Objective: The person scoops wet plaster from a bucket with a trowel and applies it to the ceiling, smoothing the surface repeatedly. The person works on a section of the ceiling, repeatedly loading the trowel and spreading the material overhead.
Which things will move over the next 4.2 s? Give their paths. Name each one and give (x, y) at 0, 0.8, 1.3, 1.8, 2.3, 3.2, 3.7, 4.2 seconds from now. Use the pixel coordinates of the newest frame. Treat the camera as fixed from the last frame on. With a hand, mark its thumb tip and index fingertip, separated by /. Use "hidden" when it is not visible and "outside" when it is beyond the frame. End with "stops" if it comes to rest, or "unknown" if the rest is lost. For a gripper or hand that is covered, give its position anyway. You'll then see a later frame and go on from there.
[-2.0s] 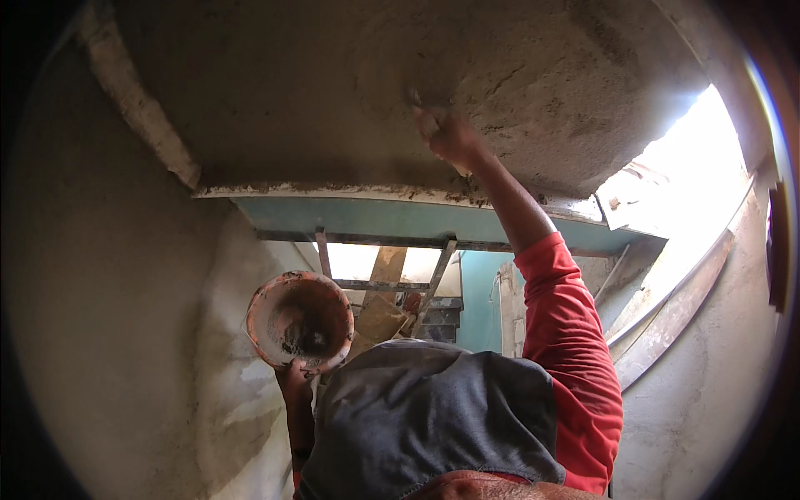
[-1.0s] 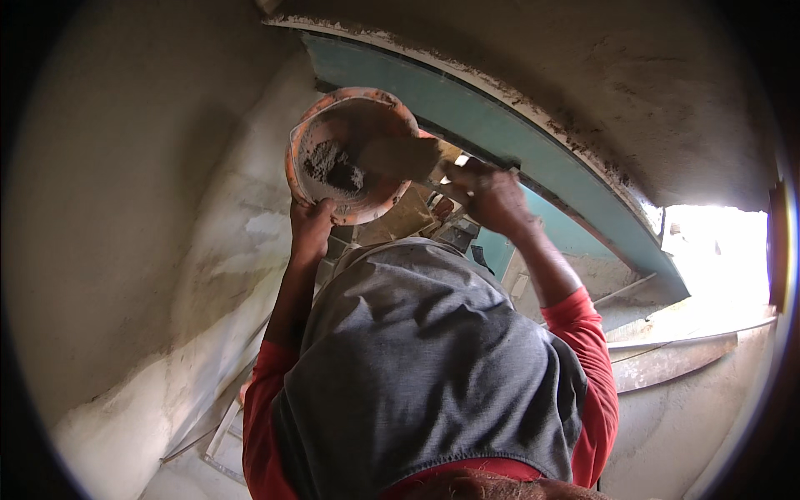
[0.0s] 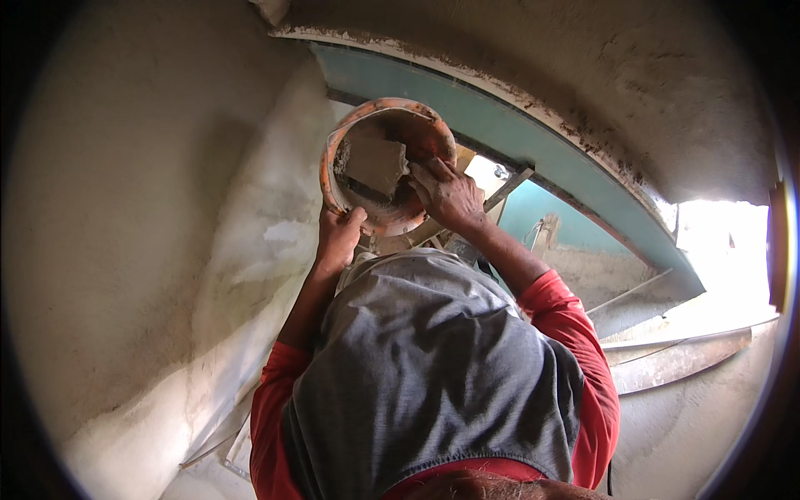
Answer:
orange plaster bucket: (388, 166) (350, 188) (346, 192) (328, 201) (341, 194) (352, 186) (413, 154) (422, 159)
wooden-handled metal trowel: (395, 170) (610, 25) (628, 24) (656, 50) (669, 38) (676, 83) (466, 186) (451, 183)
left hand: (360, 210)/(359, 196) (339, 233)/(333, 223) (345, 246)/(335, 232) (324, 249)/(312, 223) (348, 246)/(330, 241) (343, 235)/(338, 235) (390, 200)/(388, 189) (393, 203)/(389, 187)
right hand: (416, 185)/(416, 168) (596, 53)/(604, 54) (624, 46)/(620, 45) (642, 61)/(628, 60) (662, 49)/(655, 50) (656, 90)/(653, 90) (497, 205)/(488, 189) (489, 197)/(472, 182)

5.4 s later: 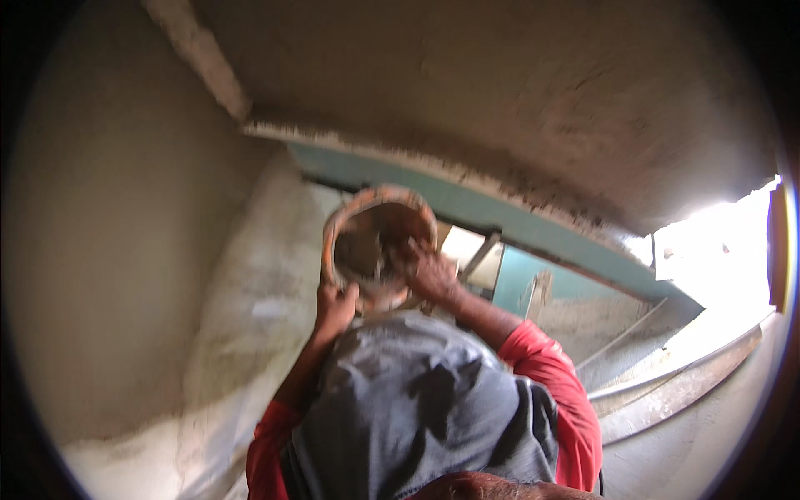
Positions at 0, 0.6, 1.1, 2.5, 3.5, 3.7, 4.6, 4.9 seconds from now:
orange plaster bucket: (379, 246) (349, 241) (322, 242) (283, 288) (288, 275) (296, 257) (321, 242) (321, 243)
wooden-handled metal trowel: (378, 252) (383, 205) (396, 154) outside (499, 44) (355, 199) (379, 253) (370, 260)
left hand: (352, 290)/(350, 282) (334, 276)/(330, 262) (312, 282)/(312, 279) (284, 325)/(278, 307) (281, 315)/(274, 298) (283, 300)/(278, 280) (306, 286)/(301, 272) (308, 290)/(299, 275)
right hand: (408, 270)/(392, 249) (415, 221)/(417, 200) (419, 177)/(426, 153) outside (475, 82)/(484, 75) (364, 234)/(369, 219) (411, 261)/(401, 245) (405, 261)/(386, 251)

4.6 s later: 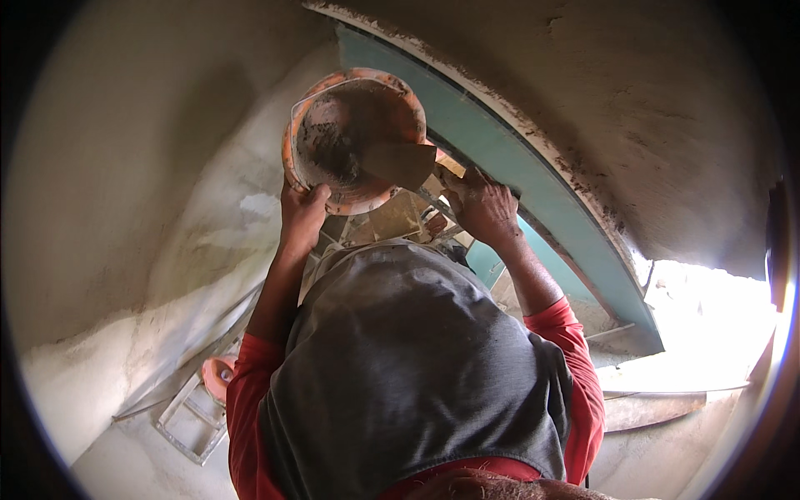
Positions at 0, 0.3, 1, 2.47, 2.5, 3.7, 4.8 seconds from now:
orange plaster bucket: (354, 141) (354, 142) (373, 159) (284, 225) (282, 225) (287, 212) (293, 207)
wooden-handled metal trowel: (418, 171) (406, 176) (374, 167) outside outside outside (493, 17)
left hand: (322, 185)/(320, 168) (323, 190)/(317, 172) (342, 201)/(339, 191) (281, 256)/(271, 247) (280, 256)/(270, 247) (281, 248)/(272, 237) (288, 247)/(278, 231)
right hand: (450, 192)/(444, 171) (443, 189)/(426, 172) (395, 188)/(390, 167) (453, 4)/(466, 5) (452, 0)/(465, 3) unknown

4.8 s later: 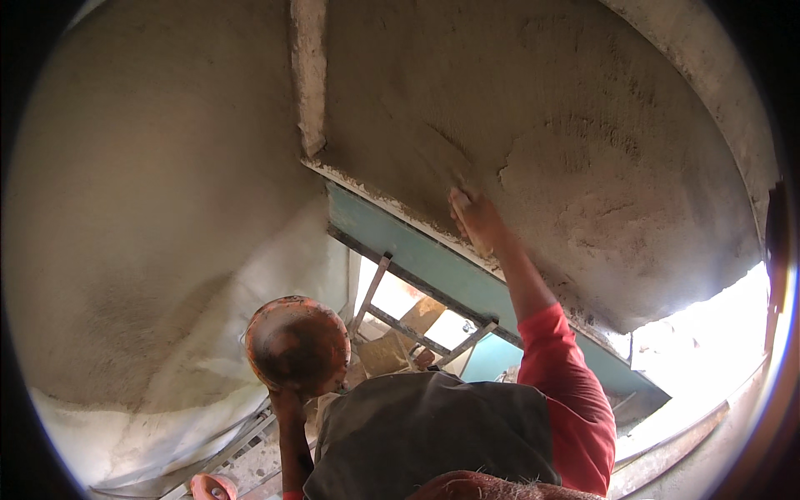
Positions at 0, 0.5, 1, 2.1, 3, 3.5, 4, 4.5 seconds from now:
orange plaster bucket: (298, 346) (319, 293) (331, 296) (311, 307) (279, 355) (278, 346) (290, 308) (318, 307)
wooden-handled metal trowel: (455, 175) (384, 304) (366, 314) (360, 263) (384, 42) (412, 37) (414, 148) (341, 302)
left hand: (294, 380)/(284, 366) (306, 337)/(295, 321) (312, 339)/(306, 327) (303, 342)/(293, 328) (280, 384)/(270, 373) (278, 381)/(266, 368) (284, 346)/(275, 330) (310, 351)/(303, 336)
right hand: (449, 194)/(448, 199) (410, 316)/(401, 302) (395, 319)/(383, 308) (379, 286)/(383, 266) (376, 62)/(383, 70) (406, 34)/(400, 47) (400, 197)/(409, 185) (354, 315)/(361, 309)

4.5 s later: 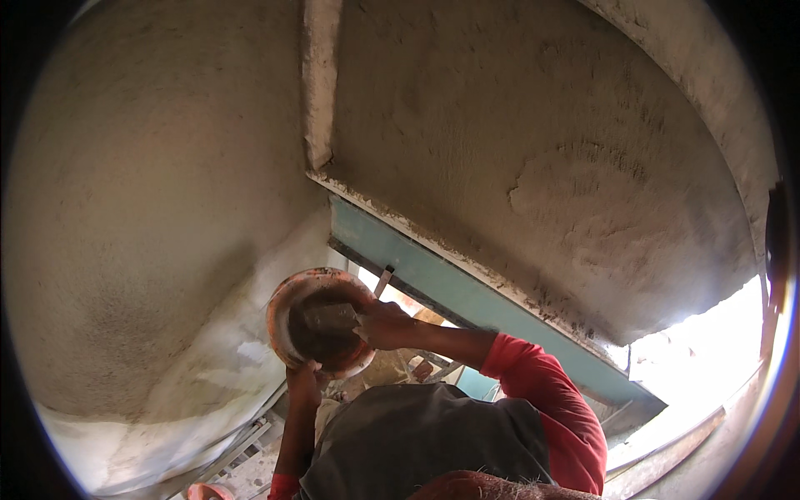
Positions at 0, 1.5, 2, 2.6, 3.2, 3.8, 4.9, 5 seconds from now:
orange plaster bucket: (322, 322) (299, 370) (300, 371) (296, 357) (312, 335) (331, 340) (272, 350) (270, 352)
wooden-handled metal trowel: (348, 319) (318, 369) (319, 371) (316, 357) (323, 332) (333, 337) (299, 348) (297, 352)
left hand: (315, 367)/(307, 352) (300, 404)/(289, 392) (302, 403)/(292, 393) (298, 392)/(293, 381) (307, 372)/(294, 360) (321, 381)/(307, 362) (256, 385)/(243, 361) (254, 386)/(243, 362)
right hand: (361, 333)/(367, 326) (381, 10)/(391, 6) (380, 8)/(382, 5) (348, 245)/(346, 242) (346, 352)/(345, 331) (341, 357)/(337, 347) (325, 375)/(313, 350) (328, 376)/(313, 353)

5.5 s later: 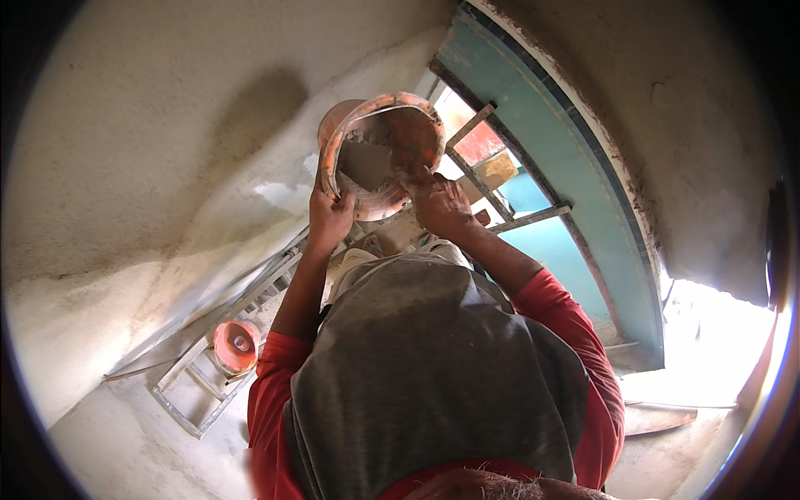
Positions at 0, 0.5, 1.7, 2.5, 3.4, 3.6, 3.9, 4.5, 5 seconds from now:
orange plaster bucket: (380, 156) (372, 153) (317, 212) (323, 213) (305, 232) (311, 225) (308, 228) (316, 207) (360, 142)
wooden-handled metal trowel: (385, 169) (366, 163) hidden hidden hidden hidden hidden outside (422, 129)
left hand: (349, 192)/(337, 164) (351, 193)/(335, 166) (316, 240)/(296, 232) (325, 251)/(325, 253) (313, 264)/(304, 259) (315, 260)/(304, 254) (316, 256)/(304, 250) (322, 245)/(305, 232) (340, 190)/(323, 169)
right hand: (423, 196)/(404, 175) (391, 192)/(378, 167) outside unknown

